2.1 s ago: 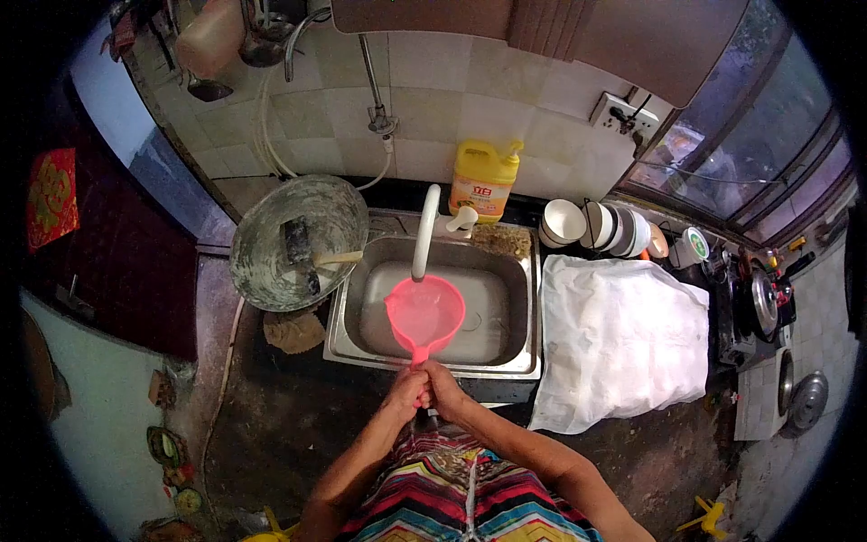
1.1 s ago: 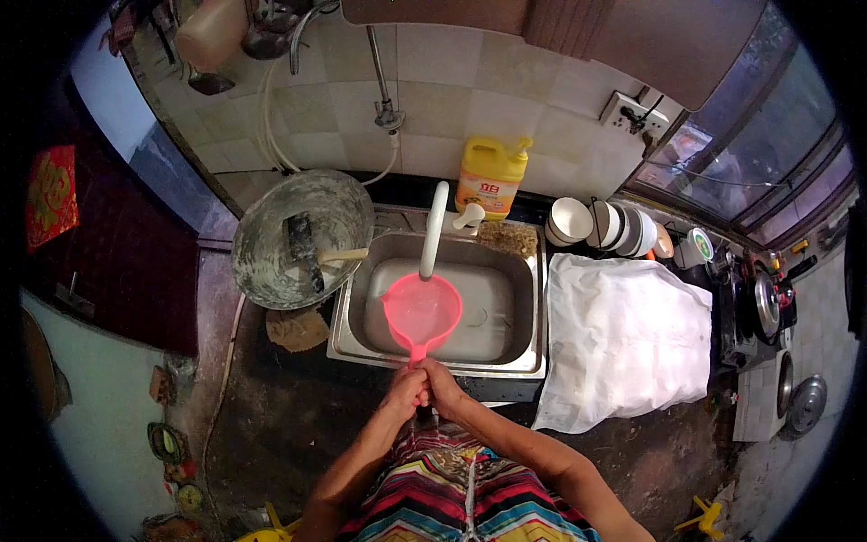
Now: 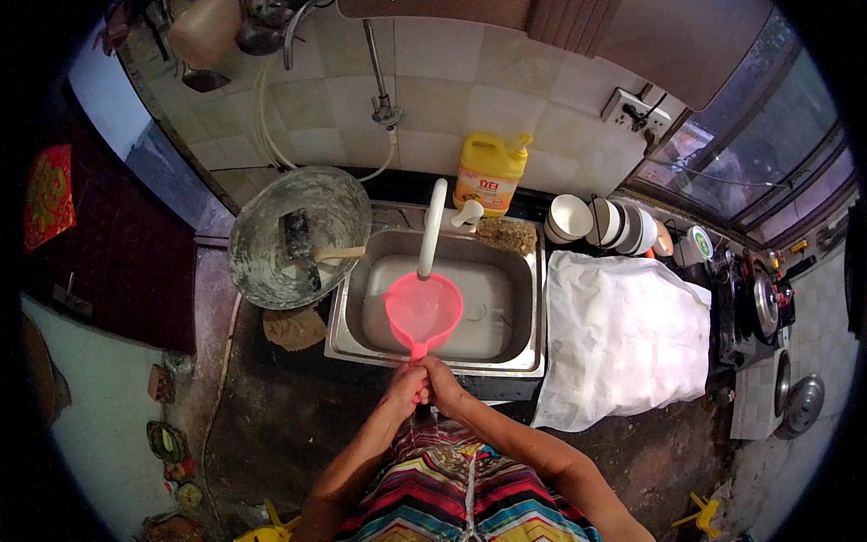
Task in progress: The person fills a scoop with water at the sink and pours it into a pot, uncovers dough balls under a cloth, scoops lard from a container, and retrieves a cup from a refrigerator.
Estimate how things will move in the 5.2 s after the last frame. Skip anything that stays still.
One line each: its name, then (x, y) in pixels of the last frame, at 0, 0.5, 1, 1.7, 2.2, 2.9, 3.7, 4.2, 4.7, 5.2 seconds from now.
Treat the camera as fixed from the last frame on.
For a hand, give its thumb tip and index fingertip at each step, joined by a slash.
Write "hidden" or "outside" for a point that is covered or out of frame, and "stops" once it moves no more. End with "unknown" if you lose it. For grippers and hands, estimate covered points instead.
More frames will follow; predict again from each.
pink plastic water scoop: (424, 309) (424, 306) (426, 306) (420, 300) (420, 298) (427, 295) (493, 344) (657, 468) (738, 467) (781, 426)
left hand: (426, 369)/(425, 373) (430, 370)/(422, 375) (426, 379)/(419, 383) (422, 383)/(416, 384) (422, 382)/(414, 384) (424, 385)/(416, 386) (440, 440)/(436, 433) (576, 512)/(576, 506) (689, 490)/(689, 487) (756, 442)/(756, 441)
right hand: (420, 361)/(410, 373) (468, 339)/(460, 346) (479, 281)/(480, 263) (465, 266)/(468, 226) (467, 265)/(464, 226) (478, 265)/(464, 225) (547, 342)/(543, 346) (595, 492)/(591, 492) (670, 486)/(667, 484) (749, 439)/(746, 435)

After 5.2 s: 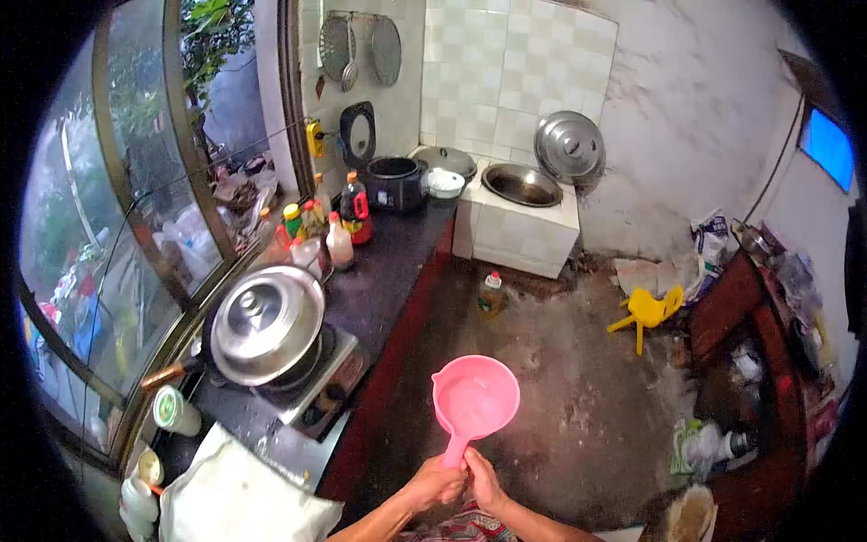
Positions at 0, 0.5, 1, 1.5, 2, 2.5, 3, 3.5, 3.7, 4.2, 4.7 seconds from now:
pink plastic water scoop: (475, 398) (472, 197) (421, 139) (401, 132) (390, 134) (394, 133) (408, 220) (393, 249) stops
left hand: (467, 472)/(463, 472) (475, 247)/(473, 251) (426, 167)/(426, 171) (410, 152)/(411, 157) (409, 159)/(400, 161) (419, 163)/(412, 166) (438, 239)/(439, 242) (423, 268)/(430, 287) (498, 318)/(502, 322) (589, 329)/(582, 331) (661, 313)/(657, 312)
right hand: (469, 454)/(456, 457) (474, 244)/(462, 249) (426, 162)/(420, 166) (417, 143)/(405, 149) (419, 150)/(405, 152) (427, 160)/(413, 158) (454, 236)/(443, 237) (481, 265)/(477, 271) (498, 284)/(497, 290) (565, 314)/(566, 319) (642, 324)/(646, 329)

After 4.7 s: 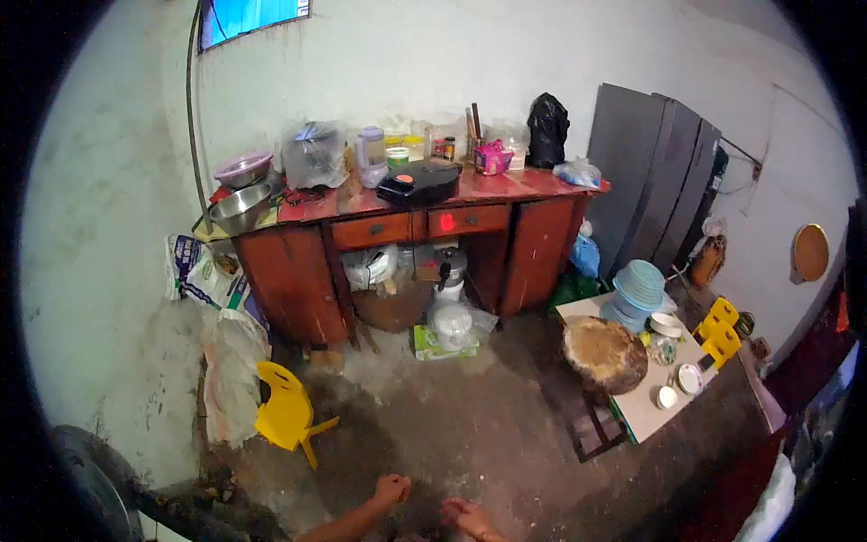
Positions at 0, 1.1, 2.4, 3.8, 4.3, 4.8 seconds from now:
white plastic lard tub: (397, 159) (397, 159) (395, 148) (461, 223) (471, 228) (475, 255)
round white tub lid with green label: (397, 150) (397, 150) (394, 140) (469, 202) (476, 208) (477, 221)
left hand: (413, 483)/(410, 488) (401, 259)/(404, 265) (377, 207)/(380, 210) (445, 207)/(463, 222) (481, 200)/(482, 225) (494, 229)/(486, 252)
right hand: (442, 511)/(442, 501) (404, 242)/(403, 248) (404, 140)/(407, 143) (442, 212)/(454, 202) (447, 204)/(455, 206) (453, 216)/(459, 215)

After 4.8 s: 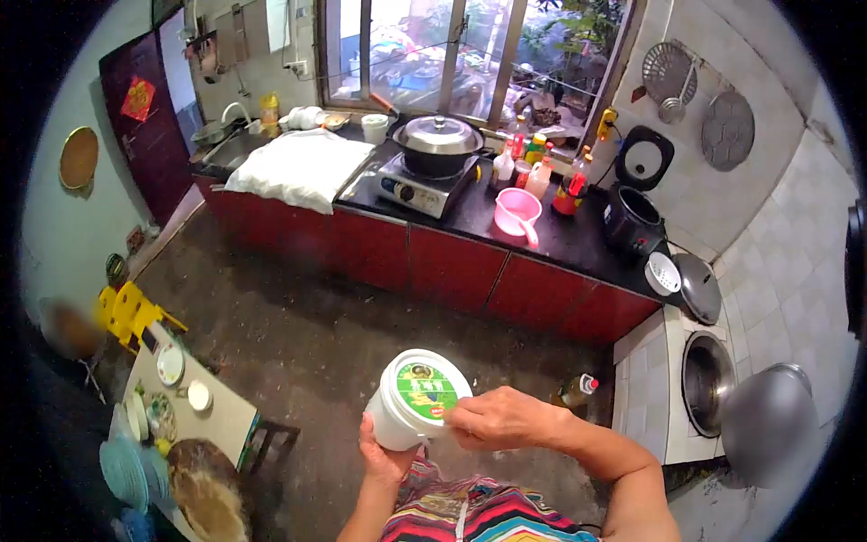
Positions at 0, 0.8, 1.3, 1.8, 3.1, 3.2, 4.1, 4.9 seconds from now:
white plastic lard tub: (413, 404) (461, 294) (509, 243) (502, 227) (479, 229) (479, 230) (475, 216) (479, 197)
round white tub lid with green label: (428, 389) (556, 258) (567, 243) (563, 229) stops
clear plastic bag: hidden (461, 293) (509, 243) (506, 210) (501, 197) (500, 194) (489, 206) (478, 185)
left hand: (359, 414)/(397, 394) (433, 292)/(453, 284) (481, 240)/(497, 238) (477, 218)/(491, 219) (456, 222)/(472, 223) (457, 223)/(473, 224) (453, 217)/(468, 217) (478, 195)/(472, 185)
right hand: (464, 429)/(458, 418) (566, 268)/(564, 267) (579, 250)/(581, 250) (519, 220)/(513, 213) (516, 184)/(514, 187) (514, 177)/(510, 178) (496, 209)/(495, 205) (491, 200)/(493, 192)

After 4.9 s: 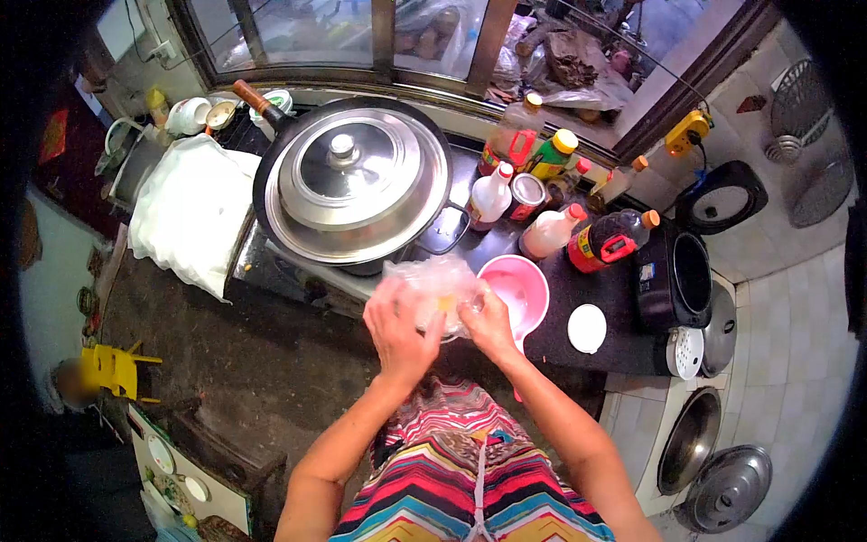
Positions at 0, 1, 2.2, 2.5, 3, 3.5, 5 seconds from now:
white plastic lard tub: (436, 304) (438, 297) (385, 389) (379, 446) hidden hidden hidden
clear plastic bag: (431, 294) (431, 294) (371, 373) (377, 421) hidden hidden hidden
left hand: (431, 317)/(414, 300) (410, 334)/(411, 310) (427, 445)/(416, 445) (405, 494)/(397, 497) outside outside unknown
right hand: (462, 307)/(467, 283) (478, 314)/(486, 277) (430, 407)/(432, 367) (384, 473)/(369, 451) outside outside unknown

